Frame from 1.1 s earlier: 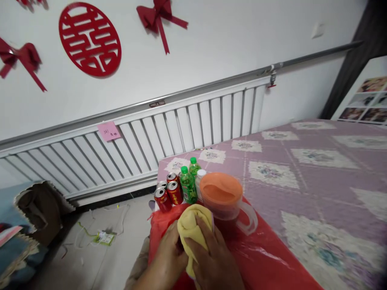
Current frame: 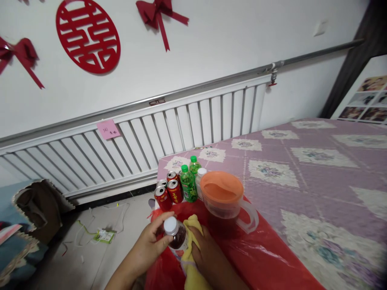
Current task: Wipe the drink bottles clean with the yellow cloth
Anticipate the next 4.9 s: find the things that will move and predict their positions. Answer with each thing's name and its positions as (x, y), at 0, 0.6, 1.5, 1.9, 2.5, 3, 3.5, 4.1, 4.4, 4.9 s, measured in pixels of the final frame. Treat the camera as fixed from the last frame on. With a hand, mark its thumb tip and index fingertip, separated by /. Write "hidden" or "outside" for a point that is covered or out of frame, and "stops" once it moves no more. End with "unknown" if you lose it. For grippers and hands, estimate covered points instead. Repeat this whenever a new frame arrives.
yellow cloth: (193, 254) (188, 252) (185, 249) (188, 255) (186, 253) (188, 252) (188, 255) (189, 250) (184, 245) (195, 248)
white-capped bottle of dark drink: (176, 238) (173, 234) (171, 233) (173, 236) (172, 234) (173, 236) (173, 235) (173, 234) (171, 229) (179, 237)
left hand: (173, 236)/(174, 214) (173, 230)/(169, 217) (173, 230)/(169, 218) (169, 235)/(171, 211) (172, 231)/(169, 220) (170, 233)/(170, 214) (173, 229)/(168, 218) (170, 229)/(169, 213) (174, 230)/(171, 217) (179, 238)/(178, 220)
right hand: (194, 242)/(185, 224) (191, 245)/(183, 224) (188, 247)/(182, 225) (191, 247)/(183, 225) (190, 247)/(182, 225) (189, 244)/(183, 225) (191, 248)/(181, 225) (191, 243)/(184, 223) (184, 254)/(179, 231) (194, 227)/(189, 215)

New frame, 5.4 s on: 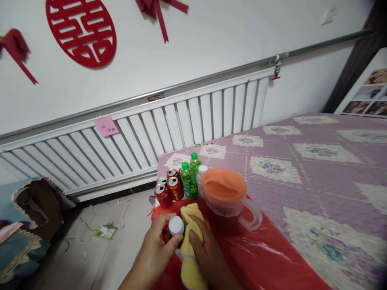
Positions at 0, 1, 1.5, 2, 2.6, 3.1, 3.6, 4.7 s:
yellow cloth: (192, 246) (191, 249) (190, 249) (190, 247) (187, 240) (177, 249) (192, 251) (194, 255)
white-capped bottle of dark drink: (178, 234) (176, 233) (175, 231) (174, 230) (171, 229) (168, 224) (175, 234) (176, 237)
left hand: (178, 233)/(176, 218) (175, 231)/(173, 211) (174, 231)/(172, 210) (175, 230)/(171, 210) (174, 230)/(171, 210) (174, 230)/(172, 211) (173, 233)/(173, 212) (174, 235)/(174, 215)
right hand: (191, 232)/(187, 215) (191, 231)/(185, 217) (190, 234)/(185, 218) (190, 235)/(184, 219) (192, 255)/(179, 245) (176, 274)/(167, 271) (192, 237)/(184, 227) (189, 232)/(180, 223)

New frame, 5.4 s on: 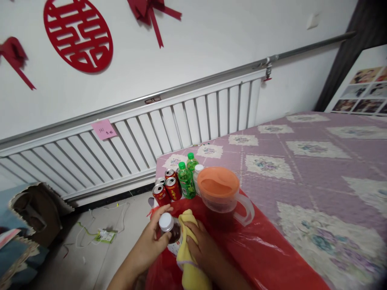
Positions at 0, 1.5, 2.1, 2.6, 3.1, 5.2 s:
yellow cloth: (190, 251) (183, 244) (187, 249) (182, 242) hidden (184, 243)
white-capped bottle of dark drink: (172, 232) (168, 225) (172, 227) (167, 225) (172, 227) (168, 224)
right hand: (189, 237)/(181, 221) (184, 244)/(178, 223) (190, 242)/(181, 218) (184, 247)/(174, 228) unknown

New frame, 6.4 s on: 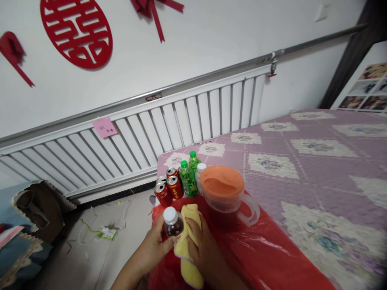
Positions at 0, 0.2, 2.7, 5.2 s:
yellow cloth: (189, 245) (191, 247) (169, 209) hidden
left hand: (178, 235)/(176, 212) (177, 235)/(175, 211) (155, 211)/(170, 199) unknown
right hand: (191, 238)/(183, 220) (193, 237)/(184, 219) (170, 239)/(177, 208) (192, 229)/(194, 207)

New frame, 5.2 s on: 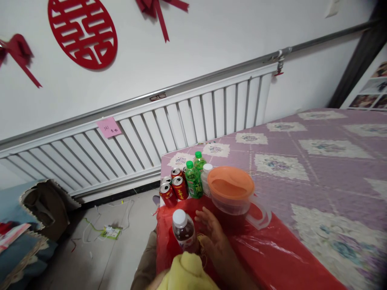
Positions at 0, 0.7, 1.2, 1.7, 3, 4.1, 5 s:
yellow cloth: hidden (208, 241) (206, 241) (201, 236) (202, 247) (201, 242) (198, 240)
right hand: (200, 232)/(201, 209) (206, 256)/(209, 218) (207, 229)/(209, 203) (205, 231)/(206, 208) (201, 244)/(189, 216) (201, 240)/(194, 209) (200, 239)/(192, 213)

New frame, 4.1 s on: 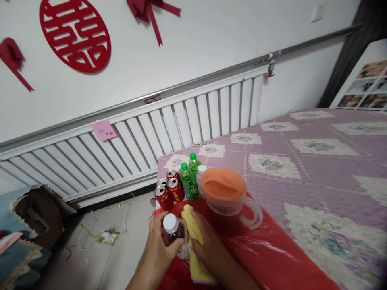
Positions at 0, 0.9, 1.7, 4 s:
left hand: (178, 237)/(168, 213) (176, 245)/(176, 218) (177, 244)/(171, 218) (182, 249)/(178, 219)

